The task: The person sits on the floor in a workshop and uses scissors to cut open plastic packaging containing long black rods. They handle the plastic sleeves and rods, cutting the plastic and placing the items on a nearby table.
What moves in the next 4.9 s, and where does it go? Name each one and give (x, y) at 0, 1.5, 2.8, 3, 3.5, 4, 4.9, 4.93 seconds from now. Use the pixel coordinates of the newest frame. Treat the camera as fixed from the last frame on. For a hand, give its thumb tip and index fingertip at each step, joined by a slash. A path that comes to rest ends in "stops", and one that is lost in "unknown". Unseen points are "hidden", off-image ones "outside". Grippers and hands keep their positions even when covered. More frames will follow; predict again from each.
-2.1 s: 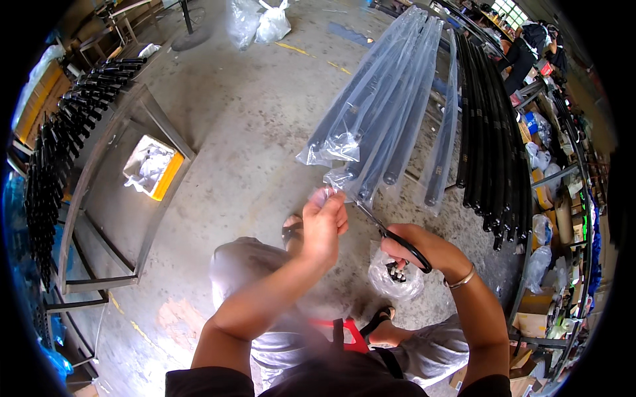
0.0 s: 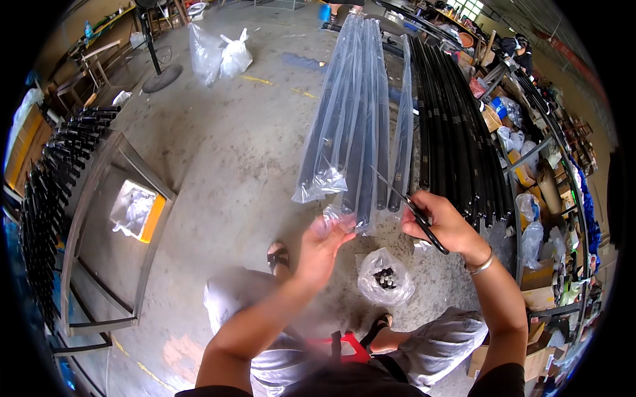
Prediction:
black-handled scissors: (413, 210) (395, 246) (372, 235) (386, 241) (405, 214) (379, 191) (368, 196) (369, 196)
clear plastic offcuts: (326, 222) (311, 229) (304, 225) (298, 215) (295, 208) (298, 215) (310, 217) (311, 217)
bunch of plastic-sleeved rods: (351, 111) (347, 125) (343, 115) (343, 113) (342, 120) (337, 116) stops
left hand: (340, 223)/(344, 216) (326, 225)/(326, 231) (322, 224)/(326, 222) (320, 202)/(320, 202) (317, 196)/(313, 197) (327, 203)/(319, 203) (337, 207)/(322, 217) (337, 208)/(322, 218)
right hand: (400, 229)/(411, 216) (389, 258)/(413, 261) (364, 249)/(393, 252) (384, 256)/(402, 261) (404, 234)/(411, 231) (369, 207)/(403, 208) (354, 213)/(391, 208) (355, 213)/(391, 208)

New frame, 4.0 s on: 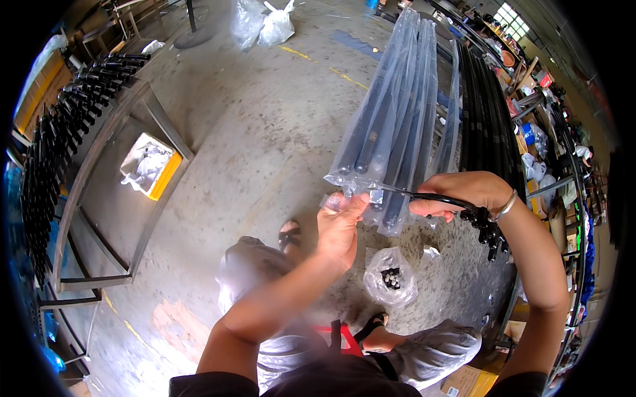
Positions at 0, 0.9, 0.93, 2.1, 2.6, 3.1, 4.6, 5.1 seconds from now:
black-handled scissors: (422, 197) (411, 199) (412, 199) (409, 214) (405, 215) (399, 213) (385, 216) (498, 306)
clear plastic offcuts: (333, 202) (346, 207) (346, 207) (320, 200) (318, 203) (322, 206) (353, 215) (373, 247)
bunch of plastic-sleeved rods: (396, 109) (395, 109) (395, 110) (395, 111) (395, 110) (396, 111) (403, 89) (403, 89)
left hand: (366, 196)/(356, 194) (376, 203)/(358, 210) (376, 203)/(358, 210) (345, 193)/(345, 201) (346, 198)/(350, 202) (351, 200)/(353, 207) (361, 227)/(357, 234) (380, 254)/(378, 257)
right hand: (412, 211)/(439, 218) (396, 213)/(429, 215) (396, 214)/(429, 215) (402, 226)/(434, 235) (399, 226)/(423, 239) (389, 227)/(420, 236) (373, 236)/(403, 231) (493, 323)/(497, 314)

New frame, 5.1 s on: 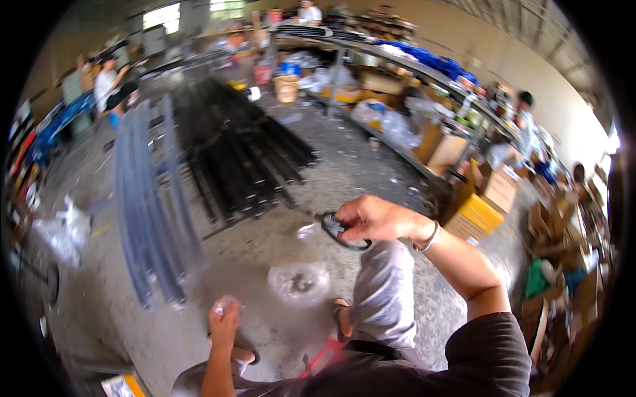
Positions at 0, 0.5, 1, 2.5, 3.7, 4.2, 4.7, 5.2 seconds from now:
black-handled scissors: (333, 226) (459, 210) (491, 153) hidden hidden hidden hidden hidden
clear plastic offcuts: (225, 305) (294, 271) (344, 247) (340, 218) (305, 287) (289, 294) (249, 308) outside
left hand: (234, 302)/(235, 305) (303, 275)/(302, 278) (350, 251)/(349, 253) (346, 227)/(345, 226) (316, 289)/(316, 286) (293, 298)/(293, 289) (259, 312)/(254, 303) outside
right hand: (347, 239)/(345, 228) (458, 219)/(460, 221) (492, 152)/(490, 160) (345, 212)/(340, 211) (307, 289)/(303, 286) (293, 294)/(289, 290) (262, 311)/(244, 302) (256, 311)/(245, 304)

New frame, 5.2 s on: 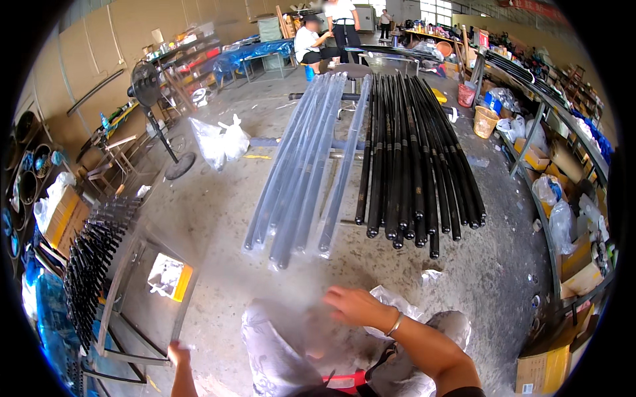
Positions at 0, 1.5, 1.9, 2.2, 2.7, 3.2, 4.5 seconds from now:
single plastic-sleeved rod: (349, 156) (353, 139) (355, 142) (351, 145) stops
left hand: (186, 347)/(178, 342) (334, 232)/(329, 211) (346, 234)/(331, 206) (339, 237)/(329, 208) (339, 231)/(336, 206) (344, 232)/(335, 220) (343, 238)/(338, 214)
right hand: (334, 314)/(330, 303) (355, 311)/(353, 300) (355, 313)/(353, 301) (354, 314)/(351, 303) (350, 317)/(347, 305) (351, 319)/(349, 307) (351, 323)/(349, 310)

